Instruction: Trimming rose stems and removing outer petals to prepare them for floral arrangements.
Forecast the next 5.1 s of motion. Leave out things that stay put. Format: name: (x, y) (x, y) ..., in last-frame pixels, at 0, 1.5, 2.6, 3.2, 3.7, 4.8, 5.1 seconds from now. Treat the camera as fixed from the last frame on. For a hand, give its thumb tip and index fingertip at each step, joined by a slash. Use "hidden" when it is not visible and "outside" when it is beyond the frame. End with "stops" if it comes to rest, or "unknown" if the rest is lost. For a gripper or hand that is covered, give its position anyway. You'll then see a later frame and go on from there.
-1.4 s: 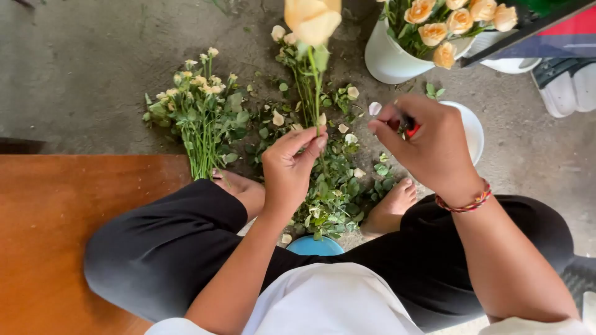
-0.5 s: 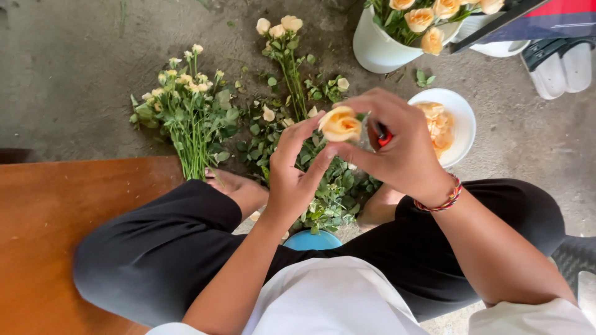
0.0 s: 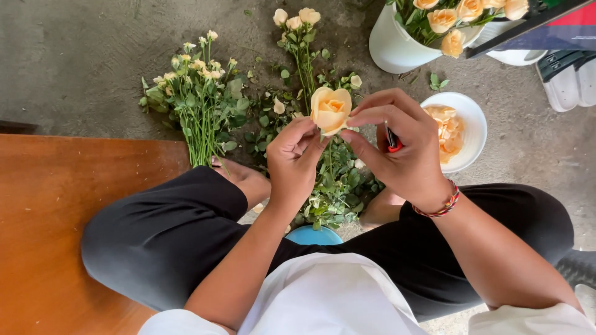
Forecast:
red and black utility knife: (393, 142) (401, 139) (405, 129) (418, 125) (464, 121) (383, 150) (389, 139)
small peach rose: (331, 110) (332, 111) (342, 129) (329, 129) (294, 108) (295, 79) (340, 74)
left hand: (329, 134)/(329, 118) (324, 137)/(336, 123) (339, 147)/(352, 135) (333, 148)/(351, 147) (307, 127)/(315, 118) (309, 126)/(269, 100) (387, 217)/(410, 209)
right hand: (345, 133)/(350, 127) (357, 133)/(363, 109) (367, 123)/(361, 115) (375, 119)/(378, 116) (442, 100)/(447, 100) (339, 145)/(349, 138) (349, 128)/(358, 125)

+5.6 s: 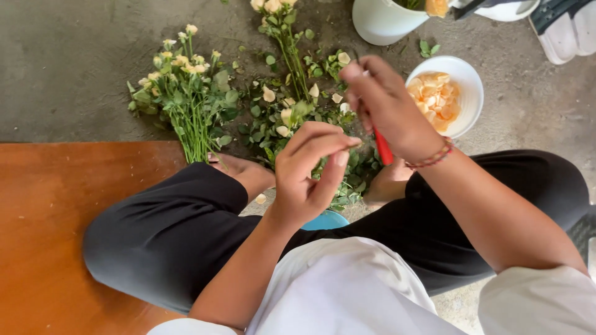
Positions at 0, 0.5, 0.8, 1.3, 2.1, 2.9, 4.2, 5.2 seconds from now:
red and black utility knife: (375, 126) (357, 137) (356, 136) (357, 139) (351, 127) (359, 118) (343, 134) (391, 104)
small peach rose: (291, 116) (276, 137) (269, 149) (263, 142) (257, 163) (265, 179) (218, 149) (263, 61)
left hand: (342, 150)/(356, 142) (327, 136)/(337, 123) (333, 141)/(341, 127) (330, 146)/(342, 130) (327, 139)/(341, 126) (329, 138)/(337, 127) (327, 139)/(330, 136) (401, 187)/(402, 195)
right hand: (346, 70)/(346, 86) (340, 153)/(333, 93) (337, 152)/(330, 96) (345, 156)/(330, 101) (346, 144)/(324, 93) (349, 137)/(336, 80) (347, 146)/(321, 115) (361, 80)/(346, 66)

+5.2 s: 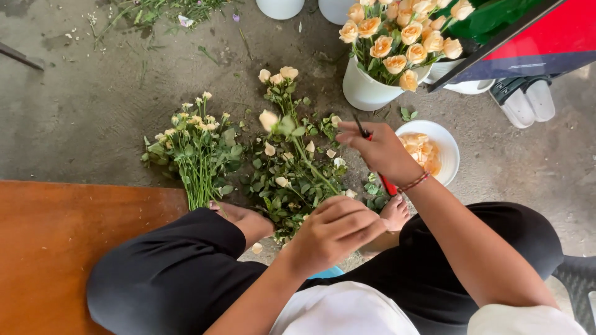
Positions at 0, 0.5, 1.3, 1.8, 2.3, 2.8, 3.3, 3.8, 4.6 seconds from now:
red and black utility knife: (374, 156) (361, 157) (352, 159) (566, 135) outside outside (556, 133) (518, 127) (425, 127)
small peach rose: (270, 121) (303, 91) (286, 155) (347, 87) hidden hidden hidden hidden hidden
large open peach rose: (289, 73) (289, 73) (289, 73) (289, 73) (289, 73) (289, 73) (289, 73) (286, 72) (342, 86)
left hand: (383, 222)/(384, 229) (393, 233)/(391, 239) (309, 167)/(260, 125) (365, 94)/(333, 58) (444, 48)/(448, 20) (332, 116)/(330, 105) (288, 126)/(290, 132) (290, 116)/(291, 122) (333, 163)/(331, 163)
right hand: (348, 137)/(335, 126) (330, 138)/(320, 135) (323, 162)/(321, 166) outside/(592, 75) outside outside unknown

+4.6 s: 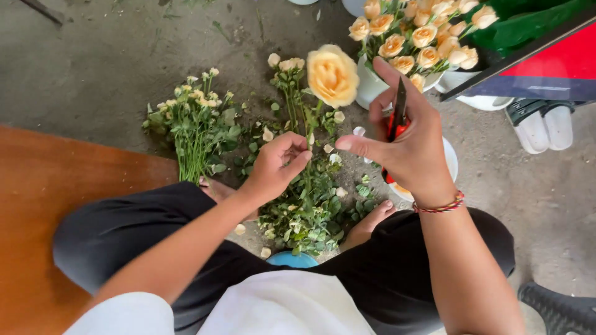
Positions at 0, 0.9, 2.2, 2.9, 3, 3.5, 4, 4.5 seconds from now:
red and black utility knife: (395, 128) (307, 131) (305, 163) (307, 172) (313, 164) (318, 157) (393, 121) (363, 148)
large open peach rose: (332, 76) (268, 112) (263, 115) (259, 110) (262, 116) (259, 114) (250, 105) (269, 122)
left hand: (310, 154)/(310, 154) (261, 134)/(267, 126) (255, 136)/(269, 125) (251, 132)/(262, 130) (253, 135)/(266, 129) (252, 135)/(270, 131) (248, 131)/(254, 117) (267, 140)/(274, 136)
right hand: (344, 140)/(377, 64) (264, 145)/(284, 98) (295, 136)/(282, 136) (283, 155)/(281, 154) (286, 151)/(286, 140) (298, 136)/(291, 133) (377, 121)/(380, 123) (332, 137)/(337, 127)

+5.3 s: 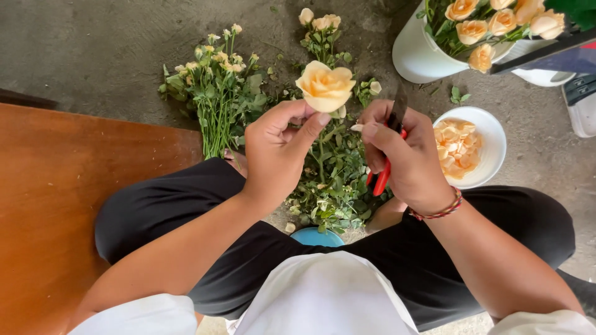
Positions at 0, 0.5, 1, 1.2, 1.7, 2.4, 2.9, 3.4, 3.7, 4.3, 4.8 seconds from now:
red and black utility knife: (388, 144) (405, 149) (396, 158) (433, 144) (481, 118) (412, 148) (435, 149) (412, 178) (419, 161) (427, 158) (388, 152)
large open peach rose: (326, 87) (342, 102) (331, 94) (336, 100) (324, 90) (348, 118) (347, 120) (359, 129) (349, 117) (283, 66) (280, 58)
left hand: (323, 113)/(328, 111) (335, 132)/(329, 127) (329, 127)/(325, 119) (332, 129)/(334, 121) (326, 122)/(326, 108) (347, 142)/(339, 142) (348, 141)/(345, 139) (354, 146)/(350, 141) (343, 137)/(350, 135) (305, 96)/(307, 88) (320, 105)/(318, 98)
right hand: (365, 126)/(363, 136) (353, 135)/(370, 112) (357, 134)/(358, 134) (390, 123)/(398, 125) (474, 135)/(473, 140) (365, 129)/(372, 124) (388, 125)/(396, 124) (373, 152)/(375, 150) (398, 138)/(396, 142) (395, 115)/(403, 110) (353, 146)/(353, 137)

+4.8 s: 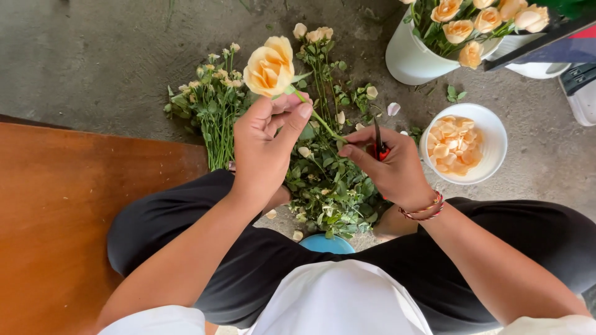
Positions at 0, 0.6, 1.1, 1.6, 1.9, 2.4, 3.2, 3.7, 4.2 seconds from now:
red and black utility knife: (381, 151) (381, 158) (377, 173) (388, 166) (400, 158) (383, 163) (368, 172) (366, 169) (370, 162)
large open peach rose: (270, 69) (287, 57) (292, 57) (311, 21) (395, 66) (345, 85) (303, 120) (270, 147) (241, 151)
left hand: (308, 108)/(307, 103) (310, 112)/(313, 106) (320, 115)/(329, 112) (346, 142)/(327, 128) (355, 164)/(343, 162) (370, 195)/(380, 198) (338, 153)/(344, 140) (338, 155)/(349, 143) (347, 174)/(358, 138)
right hand: (346, 147)/(346, 139) (348, 153)/(344, 150) (346, 167)/(336, 168) (362, 152)/(350, 151) (380, 124)/(371, 126) (360, 127)/(348, 130) (352, 183)/(348, 126) (351, 178)/(345, 130) (354, 171)/(357, 117)

